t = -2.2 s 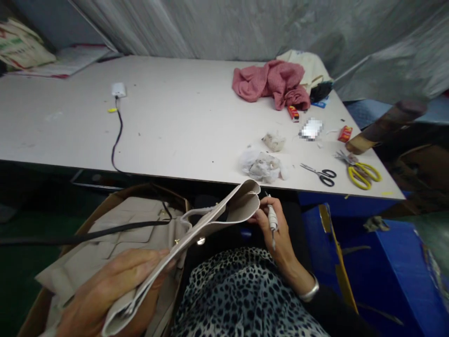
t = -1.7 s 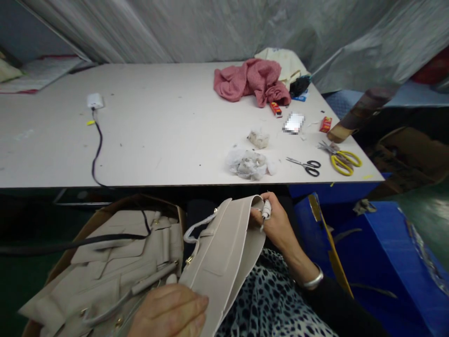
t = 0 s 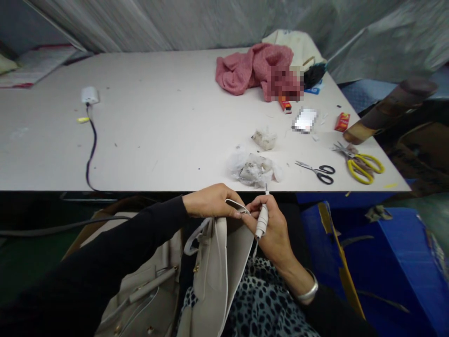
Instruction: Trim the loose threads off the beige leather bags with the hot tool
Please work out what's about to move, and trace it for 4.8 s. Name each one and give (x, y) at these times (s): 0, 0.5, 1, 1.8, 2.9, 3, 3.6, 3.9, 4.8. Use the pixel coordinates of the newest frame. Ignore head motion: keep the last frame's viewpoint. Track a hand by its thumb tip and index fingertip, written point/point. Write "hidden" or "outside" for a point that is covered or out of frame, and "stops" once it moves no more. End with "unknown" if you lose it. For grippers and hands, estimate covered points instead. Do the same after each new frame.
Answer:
beige leather handbag: (219, 271) (172, 248) (221, 258) (220, 264) (229, 274) (231, 272) (226, 264) (221, 264) (219, 270)
white-wrapped hot tool: (262, 221) (291, 211) (285, 185) (272, 174) (291, 198) (288, 195) (296, 185) (283, 179) (280, 190)
left hand: (242, 221)/(244, 216) (202, 189)/(200, 195) (251, 210)/(250, 214) (246, 213)/(246, 213) (256, 220)/(255, 220) (258, 222)/(256, 222) (253, 213)/(252, 213) (246, 211)/(244, 213) (245, 216)/(242, 216)
right hand: (242, 216)/(251, 208) (273, 194)/(266, 187) (266, 175)/(265, 175) (257, 170)/(257, 172) (268, 200)/(267, 212) (266, 199)/(267, 212) (278, 175)/(273, 177) (265, 172)/(263, 172) (256, 196)/(255, 207)

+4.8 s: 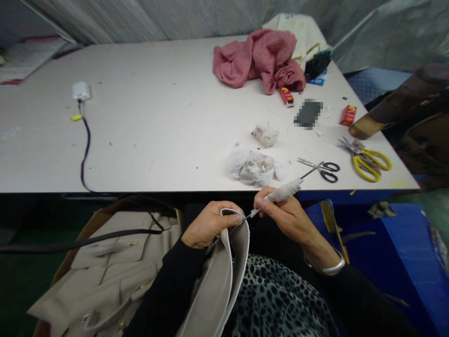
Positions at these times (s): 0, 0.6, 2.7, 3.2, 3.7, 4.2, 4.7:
beige leather handbag: (219, 276) (219, 280) hidden (179, 255) (192, 265) (199, 260) (199, 267)
white-wrapped hot tool: (283, 192) (289, 214) (284, 241) (249, 266) (265, 236) (261, 238) (261, 242)
right hand: (257, 199)/(256, 210) (257, 212)/(257, 219) (262, 225)/(266, 221) (235, 255)/(231, 244) (249, 227)/(260, 224) (244, 241)/(255, 221) (241, 246)/(254, 226)

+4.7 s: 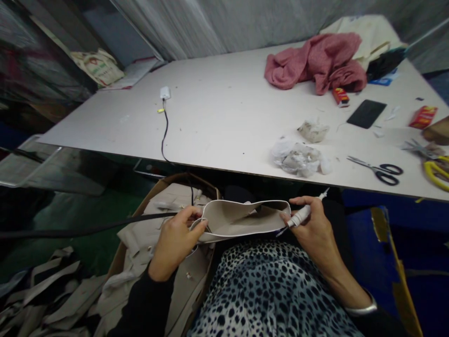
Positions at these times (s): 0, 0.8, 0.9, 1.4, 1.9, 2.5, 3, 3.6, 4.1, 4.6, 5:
beige leather handbag: (244, 220) (253, 208) (260, 204) (272, 186) (275, 197) (301, 206) (306, 209) (308, 211) (307, 215) (280, 195) (288, 209)
white-wrapped hot tool: (301, 214) (352, 191) (356, 183) (343, 166) (327, 162) (342, 153) (334, 167) (330, 172) (330, 191) (378, 215) (354, 225)
left hand: (206, 221)/(204, 218) (220, 197)/(221, 198) (228, 191)/(229, 193) (247, 167)/(247, 173) (252, 165)/(250, 171) (270, 181)/(268, 181) (277, 183)/(278, 183) (281, 184)/(280, 185) (281, 188)/(279, 189) (245, 186)/(242, 187) (258, 195)/(252, 199)
right hand: (282, 213)/(294, 202) (334, 175)/(329, 165) (333, 166)/(327, 162) (318, 156)/(315, 157) (308, 155)/(308, 156) (314, 153)/(307, 158) (303, 168)/(297, 172) (299, 172)/(295, 177) (300, 187)/(295, 192) (348, 192)/(352, 187) (324, 214)/(341, 211)

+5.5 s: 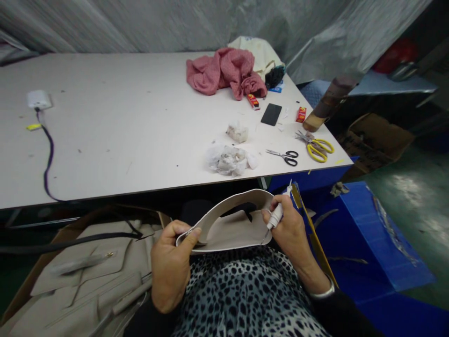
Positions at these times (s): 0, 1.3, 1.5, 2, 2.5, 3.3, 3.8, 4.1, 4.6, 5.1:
beige leather handbag: (228, 225) (177, 288) (174, 281) (186, 260) (186, 260) (178, 262) (183, 244) (183, 241) (186, 238) (197, 238)
white-wrapped hot tool: (276, 216) (243, 215) (228, 214) (232, 206) (230, 207) (222, 205) (230, 196) (261, 175) (258, 169) (243, 167)
left hand: (199, 227)/(193, 238) (89, 262)/(97, 266) (180, 225)/(182, 193) (140, 238)/(122, 231) (114, 253)/(131, 257) (204, 211)/(212, 197) (209, 196)/(207, 197) (203, 183)/(195, 186) (209, 190)/(207, 193) (217, 189)/(216, 191)
right hand: (265, 211)/(271, 209) (217, 218)/(232, 204) (208, 218)/(221, 207) (213, 208)/(226, 198) (211, 210)/(223, 200) (205, 202)/(215, 195) (217, 187)/(219, 184) (245, 167)/(241, 165) (241, 162)/(240, 161) (229, 161)/(232, 160)

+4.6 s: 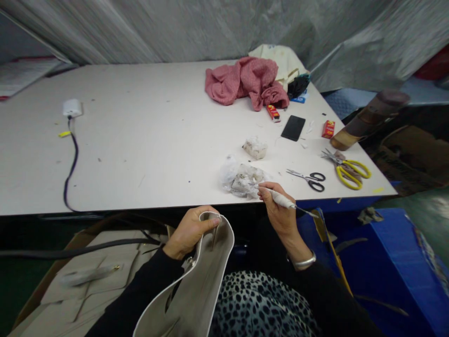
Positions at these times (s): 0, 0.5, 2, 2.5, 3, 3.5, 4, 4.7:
beige leather handbag: (193, 281) (206, 280) (210, 287) (203, 286) (204, 289) (204, 292) (203, 296) (208, 300)
white-wrapped hot tool: (281, 199) (263, 195) (270, 211) (282, 193) (261, 181) (269, 203) (266, 205) (264, 206)
left hand: (223, 219)/(219, 220) (231, 217)/(229, 218) (235, 223)/(232, 222) (230, 220)/(227, 220) (229, 222)/(225, 221) (232, 226)/(228, 223) (235, 226)/(229, 223) (240, 232)/(236, 230)
right hand: (261, 189)/(259, 187) (248, 187)/(250, 184) (249, 207)/(245, 214) (265, 185)/(262, 187) (247, 179)/(249, 181) (247, 207)/(245, 214) (244, 209)/(243, 216) (243, 213)/(246, 225)

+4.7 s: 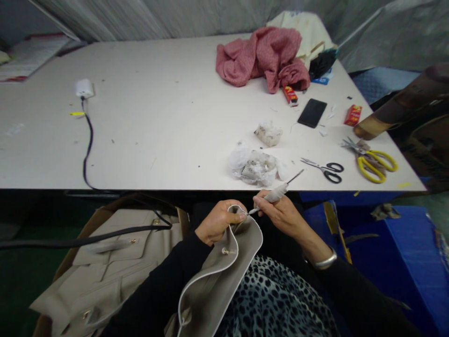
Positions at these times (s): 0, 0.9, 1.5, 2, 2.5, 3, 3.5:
beige leather handbag: (217, 276) (184, 232) (178, 245) (176, 269) (191, 270) (200, 266) (192, 284)
white-wrapped hot tool: (276, 194) (279, 207) (243, 232) (250, 253) (250, 258) (263, 268) (275, 301)
left hand: (250, 218)/(245, 215) (151, 199)/(143, 197) (135, 236)/(131, 234) (126, 273)/(124, 270) (140, 282)/(138, 282) (146, 280)/(146, 283) (131, 295)/(131, 297)
right hand: (254, 199)/(255, 211) (262, 191)/(260, 187) (228, 228)/(226, 219) (230, 249)/(237, 241) (242, 254)/(241, 248) (252, 257)/(250, 253) (255, 275)/(257, 276)

